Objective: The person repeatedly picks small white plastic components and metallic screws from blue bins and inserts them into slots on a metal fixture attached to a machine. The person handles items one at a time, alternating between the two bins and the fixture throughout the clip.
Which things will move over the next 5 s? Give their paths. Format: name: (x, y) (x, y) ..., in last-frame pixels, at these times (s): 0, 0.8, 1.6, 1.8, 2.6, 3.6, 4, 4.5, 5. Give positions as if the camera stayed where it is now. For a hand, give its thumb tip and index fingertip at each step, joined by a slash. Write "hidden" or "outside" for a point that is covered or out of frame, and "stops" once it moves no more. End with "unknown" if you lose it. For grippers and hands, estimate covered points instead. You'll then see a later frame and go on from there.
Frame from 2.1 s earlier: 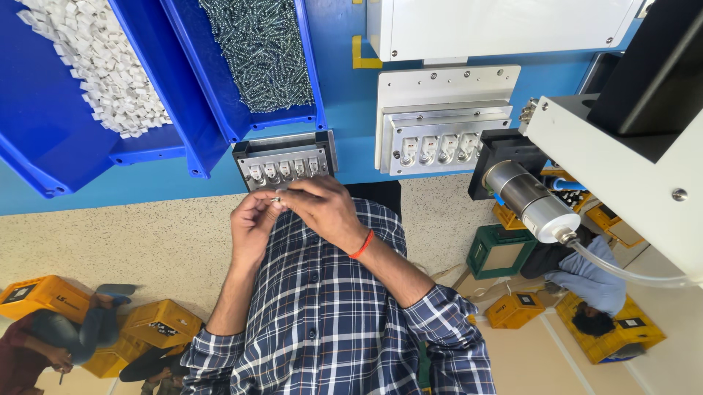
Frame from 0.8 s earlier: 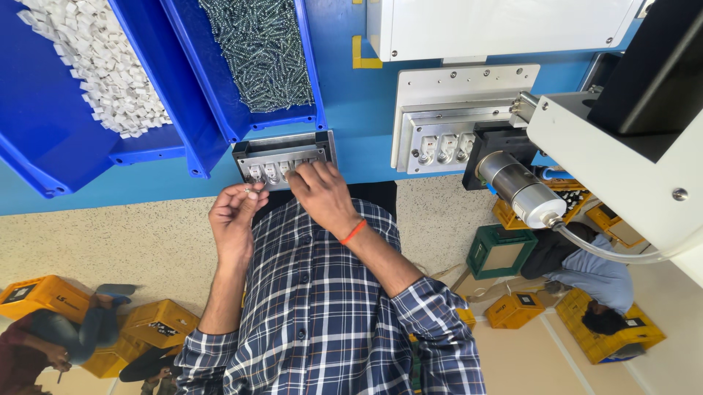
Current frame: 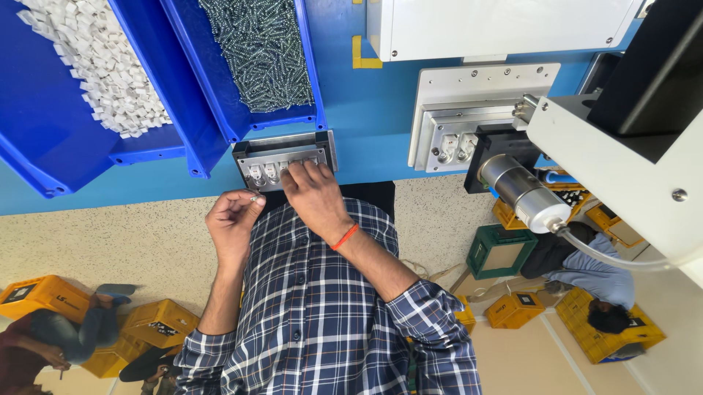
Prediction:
handful of metal screws: (256, 200) (260, 196) (234, 191) (240, 192) (242, 191) hidden hidden hidden hidden
handful of small white plastic pieces: hidden hidden hidden hidden hidden hidden hidden (122, 109) (121, 136)
left hand: (261, 201)/(253, 197) (265, 197)/(259, 191) (239, 192)/(233, 185) (245, 194)/(240, 185) (245, 193)/(242, 185) (186, 182)/(178, 177) (195, 108)/(165, 59) (95, 84)/(119, 86) (99, 126)/(121, 137)
right hand: (292, 186)/(290, 174) (284, 186)/(282, 178) (276, 184)/(273, 176) (276, 187)/(274, 178) (271, 189)/(273, 186) (262, 188)/(259, 180) (256, 200)/(264, 192) (298, 213)/(307, 206) (261, 238)/(265, 219)

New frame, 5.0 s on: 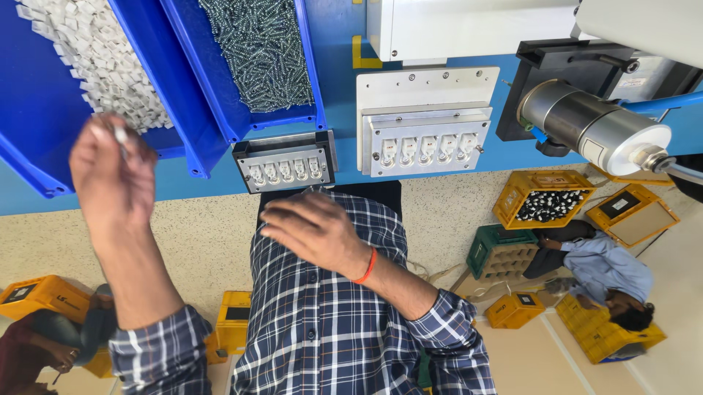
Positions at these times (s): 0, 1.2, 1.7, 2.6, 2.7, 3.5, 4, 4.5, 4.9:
handful of small white plastic pieces: (121, 136) (254, 206) (107, 152) (269, 206) (273, 206) (258, 197) (242, 203) (254, 201) (249, 195)
left hand: (98, 125)/(121, 137) (267, 199)/(264, 192) (71, 118)/(83, 107) (257, 195)/(273, 200) (261, 196)/(277, 201) (257, 192)/(263, 180) (254, 200)/(252, 191) (270, 203)/(268, 193) (246, 194)/(256, 181)
right hand: (262, 238)/(265, 219) (285, 213)/(284, 207) (316, 176)/(314, 169) (300, 193)/(304, 182) (288, 215)/(292, 198) (308, 179)/(305, 171) (301, 171)/(298, 166) (276, 204)/(264, 191) (288, 180)/(284, 173)

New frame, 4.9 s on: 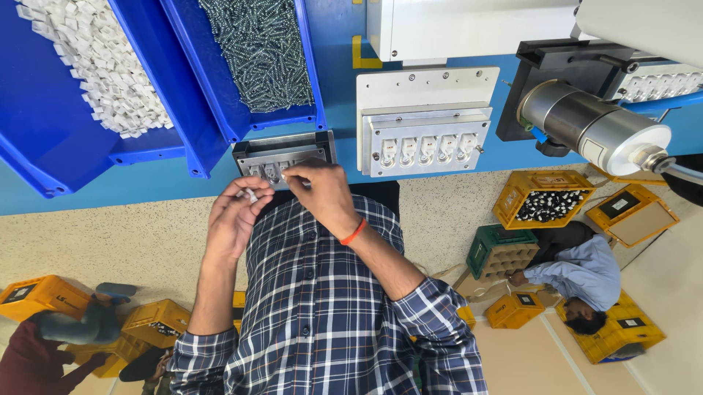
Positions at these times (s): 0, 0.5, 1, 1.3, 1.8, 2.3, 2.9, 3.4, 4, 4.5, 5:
handful of small white plastic pieces: (250, 195) (240, 205) (237, 198) (234, 198) (230, 199) (226, 201) (232, 200) (149, 168) hidden hidden hidden
white plastic switch housings: hidden hidden hidden hidden hidden hidden hidden hidden hidden (229, 188) (281, 175)
left hand: (248, 194)/(257, 181) (227, 192)/(245, 194) (232, 197)/(240, 187) (235, 197)/(238, 182) (249, 197)/(252, 178) (218, 193)/(233, 179) (223, 199)/(231, 190) (131, 185)/(137, 164) (239, 186)/(232, 174) (239, 197)/(222, 180) (287, 182)/(277, 167)
right hand: (289, 180)/(285, 173) (283, 174)/(281, 170) (284, 172)/(281, 169) (286, 170)/(283, 170) (257, 199)/(249, 192) (268, 176)/(265, 169) (249, 196)/(244, 178) (259, 185)/(251, 178) (256, 175)/(254, 172) (284, 190)/(284, 171) (319, 182)/(320, 168)

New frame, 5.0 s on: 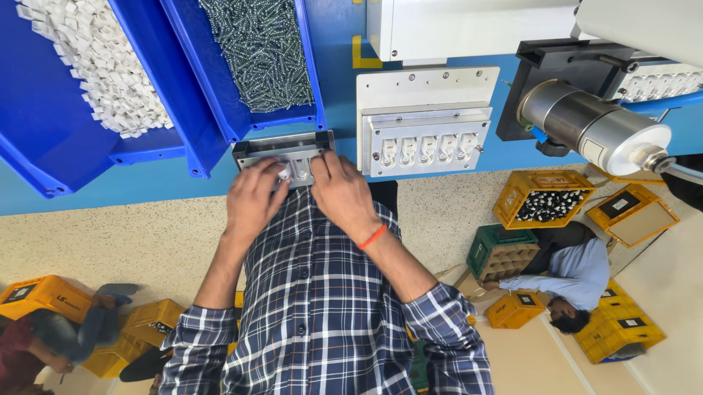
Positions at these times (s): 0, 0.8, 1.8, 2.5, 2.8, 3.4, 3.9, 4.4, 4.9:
five-slot metal fixture plate: (286, 170) (286, 170) (461, 178) (534, 154) (530, 150) stops
five-slot metal fixture plate: (428, 149) (428, 149) (428, 149) (444, 175) (335, 206) (293, 174) stops
five-slot metal fixture plate: (660, 84) (660, 84) (660, 84) (660, 84) (660, 84) (557, 117) (438, 156) (444, 150) (444, 150)
left hand: (287, 181)/(277, 167) (124, 182)/(117, 175) (380, 202)/(367, 185) (424, 177)/(438, 149) (329, 215)/(327, 185) (294, 194)/(287, 154) (321, 195)/(305, 154) (362, 196)/(384, 170) (338, 199)/(312, 174)
right hand: (319, 181)/(319, 167) (149, 220)/(126, 214) (453, 186)/(478, 165) (536, 169)/(553, 154) (535, 162)/(554, 151) (653, 114)/(655, 95) (423, 176)/(407, 120) (454, 182)/(481, 105) (595, 70)/(646, 34)

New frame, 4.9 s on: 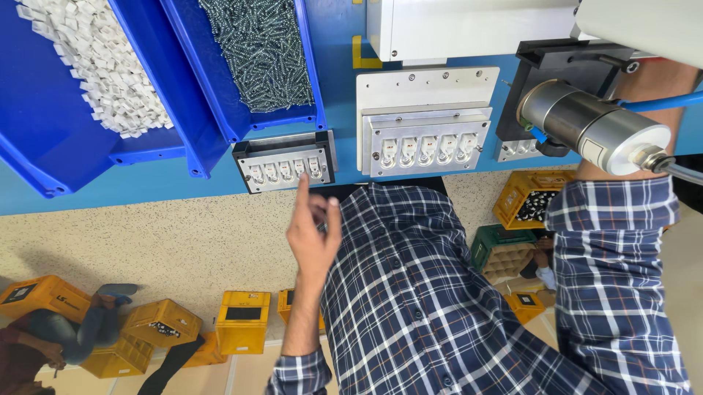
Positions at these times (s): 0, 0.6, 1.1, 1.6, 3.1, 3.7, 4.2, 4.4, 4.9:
handful of metal screws: hidden (277, 69) (266, 84) (262, 101) (272, 205) (281, 206) (256, 198) (256, 199) (262, 201)
left hand: (332, 200)/(306, 175) (277, 69)/(277, 49) (268, 98)/(256, 64) (271, 107)/(264, 79) (257, 197)/(270, 187) (276, 204)/(280, 195) (249, 197)/(252, 188) (249, 200)/(251, 190) (257, 201)/(261, 191)
right hand: (587, 70)/(637, 33) (496, 167)/(505, 156) (424, 200)/(427, 193) (369, 217)/(367, 213) (290, 217)/(296, 205) (292, 216)/(297, 206) (322, 183)/(319, 175) (322, 177)/(322, 171) (278, 218)/(274, 209)

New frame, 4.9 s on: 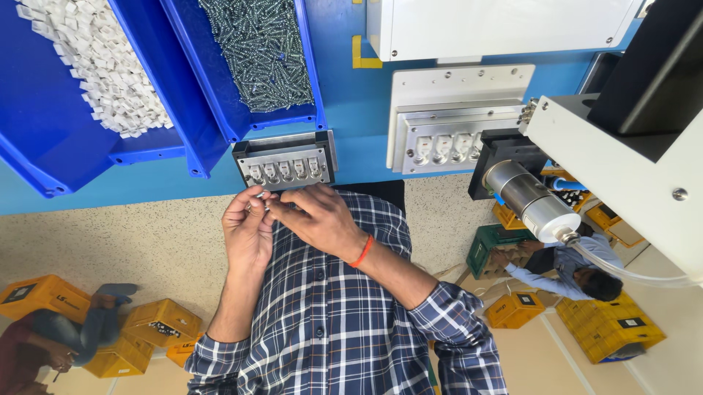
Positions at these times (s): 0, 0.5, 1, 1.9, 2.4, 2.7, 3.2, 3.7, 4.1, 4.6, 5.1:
handful of metal screws: (260, 200) (236, 189) (244, 190) (259, 189) (236, 192) (224, 199) (242, 199) (258, 197) (248, 202) (248, 203) (241, 206)
left hand: (256, 200)/(260, 190) (232, 189)/(230, 180) (239, 189)/(242, 180) (253, 192)/(257, 183) (222, 192)/(232, 190) (212, 199)/(225, 202) (233, 196)/(248, 202) (245, 195)/(264, 196) (243, 205)/(252, 192) (243, 210)/(247, 192) (240, 210)/(241, 195)
right hand: (277, 217)/(273, 208) (301, 197)/(300, 187) (306, 181)/(305, 173) (268, 210)/(264, 200) (276, 209)/(275, 198) (289, 187)/(291, 181) (291, 184)/(291, 177) (266, 208)/(269, 198) (274, 184)/(272, 179) (259, 220)/(253, 213) (265, 221)/(257, 215)

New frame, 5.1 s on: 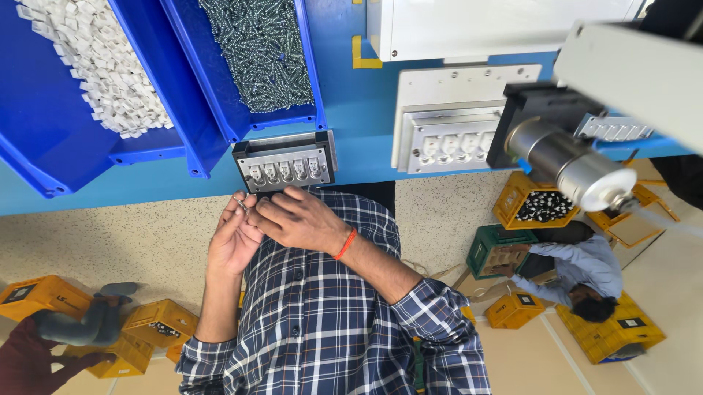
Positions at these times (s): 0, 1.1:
handful of metal screws: (242, 205) (225, 202)
left hand: (240, 210)/(242, 195) (230, 203)/(223, 196)
right hand: (265, 221)/(257, 214) (272, 198)/(263, 188)

